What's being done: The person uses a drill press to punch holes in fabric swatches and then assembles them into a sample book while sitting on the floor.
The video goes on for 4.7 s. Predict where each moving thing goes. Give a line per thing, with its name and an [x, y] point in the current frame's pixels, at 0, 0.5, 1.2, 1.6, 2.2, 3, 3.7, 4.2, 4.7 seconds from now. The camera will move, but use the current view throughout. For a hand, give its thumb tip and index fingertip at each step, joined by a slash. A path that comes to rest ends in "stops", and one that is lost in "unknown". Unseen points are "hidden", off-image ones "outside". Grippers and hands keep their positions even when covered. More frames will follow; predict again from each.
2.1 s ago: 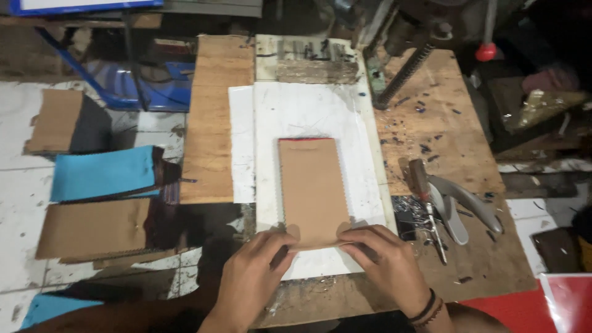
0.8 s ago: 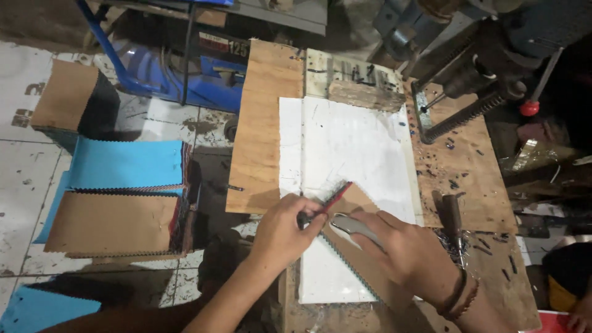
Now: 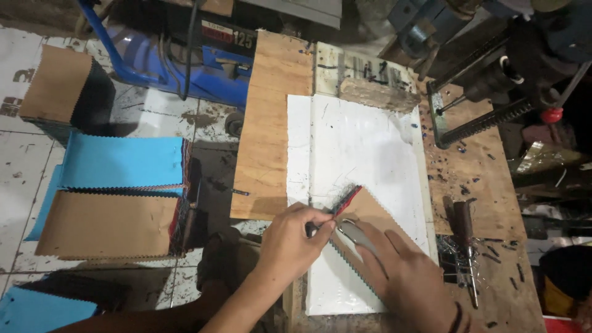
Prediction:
brown-topped fabric swatch bundle: [377, 239] [382, 234] [383, 241] [378, 240] [375, 239] [375, 216] [373, 216] stops
gray plier stapler: [361, 240] [360, 236] [363, 249] [366, 250] [499, 245] [502, 284] stops
left hand: [332, 224]/[332, 220] [330, 223]/[330, 224] [332, 226]/[332, 231] [327, 226]/[324, 227] [336, 225]/[345, 212] [336, 296]/[364, 274] [336, 287]/[362, 272] [362, 222]/[328, 196] [373, 175]/[356, 172]
right hand: [376, 258]/[359, 245] [357, 249]/[349, 216] [363, 257]/[358, 228] [373, 257]/[366, 230] [527, 238]/[517, 218] [416, 286]/[415, 269] [406, 284]/[409, 267] [427, 287]/[420, 260] [408, 284]/[411, 266]

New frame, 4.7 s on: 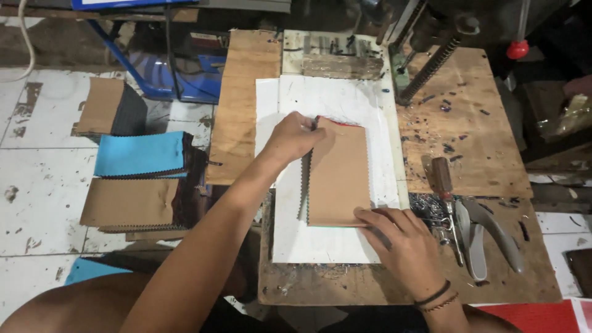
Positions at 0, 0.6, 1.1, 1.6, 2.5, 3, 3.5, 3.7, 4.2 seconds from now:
brown-topped fabric swatch bundle: [339, 174] [340, 173] [326, 161] [310, 148] [310, 148] [310, 148] [310, 148] [310, 148] hidden
blue-topped fabric swatch bundle: [141, 154] [141, 154] [141, 154] [141, 154] [132, 151] [117, 147] [68, 134] [124, 162] [334, 166]
left hand: [325, 133]/[317, 135] [314, 149]/[316, 158] [255, 247]/[279, 216] [87, 267]/[97, 239] [145, 178]/[129, 166] [128, 165]/[112, 153] [76, 160]/[33, 118] [136, 191]/[129, 144] [323, 187]/[312, 177]

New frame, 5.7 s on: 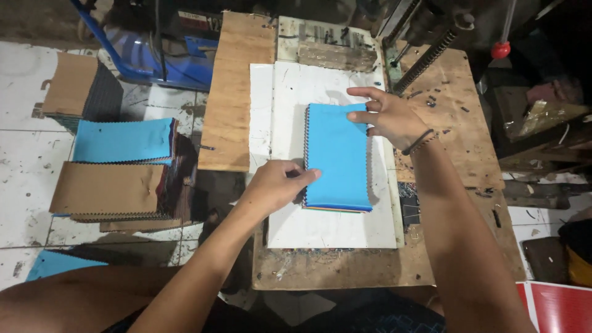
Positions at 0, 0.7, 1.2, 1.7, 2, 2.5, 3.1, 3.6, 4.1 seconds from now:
left hand: [314, 173]/[300, 176] [299, 193]/[303, 178] [303, 192]/[303, 178] [307, 205]/[302, 179] [311, 202]/[305, 180] [318, 188]/[302, 180] [319, 192]/[301, 177] [315, 188]/[299, 177] [312, 194]/[294, 183]
right hand: [350, 119]/[352, 93] [336, 210]/[332, 190] [329, 206]/[331, 189] [335, 200]/[334, 191] [337, 201]/[335, 193] [360, 208]/[355, 191] [384, 223]/[377, 189] [363, 214]/[370, 195] [366, 212]/[369, 193]

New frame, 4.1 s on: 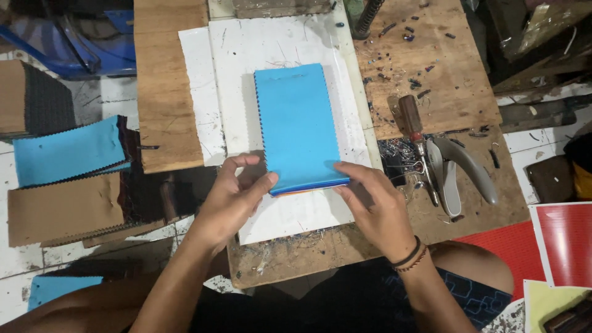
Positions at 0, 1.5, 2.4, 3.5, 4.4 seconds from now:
left hand: [269, 181]/[253, 168] [262, 85]/[249, 74] [277, 184]/[273, 165] [277, 183]/[275, 178] [273, 192]/[274, 187]
right hand: [335, 188]/[334, 167] [333, 174]/[334, 164] [329, 137]/[329, 125] [330, 183]/[327, 171] [335, 180]/[329, 172]

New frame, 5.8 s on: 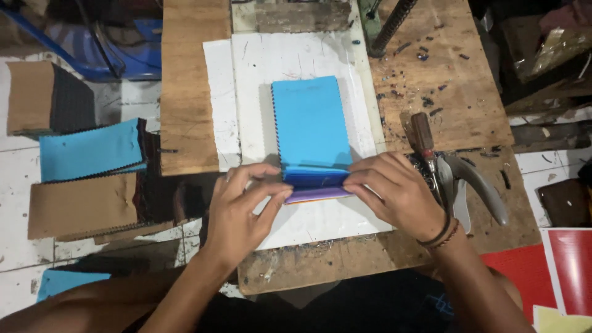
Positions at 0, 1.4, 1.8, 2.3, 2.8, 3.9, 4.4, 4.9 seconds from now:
left hand: [283, 195]/[287, 191] [288, 201]/[286, 183] [294, 210]/[287, 180] [293, 203]/[293, 186] [299, 206]/[293, 183] [263, 75]/[248, 84] [253, 131]/[249, 116] [346, 264]/[340, 219]
right hand: [348, 188]/[345, 182] [343, 195]/[344, 181] [345, 202]/[345, 175] [345, 198]/[342, 181] [336, 200]/[338, 177] [364, 70]/[350, 61] [368, 125]/[375, 106] [413, 227]/[406, 241]

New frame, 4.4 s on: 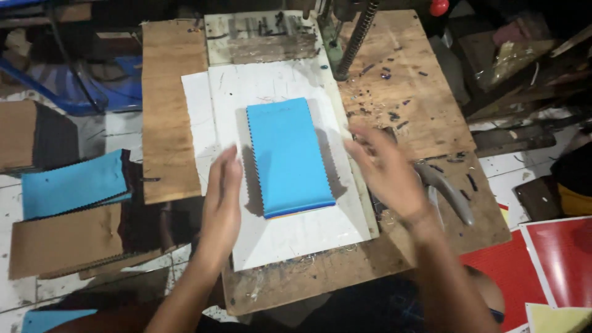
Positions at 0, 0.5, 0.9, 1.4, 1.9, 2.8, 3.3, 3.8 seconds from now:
black binder clip: hidden [360, 229] [321, 270] [329, 252] [330, 253] [355, 224] [356, 227] [349, 233]
left hand: [232, 158]/[231, 143] [328, 276]/[321, 234] [313, 283]/[319, 271] [290, 220]/[280, 205] [281, 180]/[276, 177] [254, 216]/[264, 219] [257, 212]/[260, 211] [260, 208]/[258, 198]
right hand: [340, 145]/[346, 127] [388, 236]/[384, 250] [335, 296]/[323, 292] [338, 273]/[334, 279] [338, 272]/[332, 278] [366, 239]/[349, 255] [369, 242]/[346, 254] [360, 247]/[339, 263]

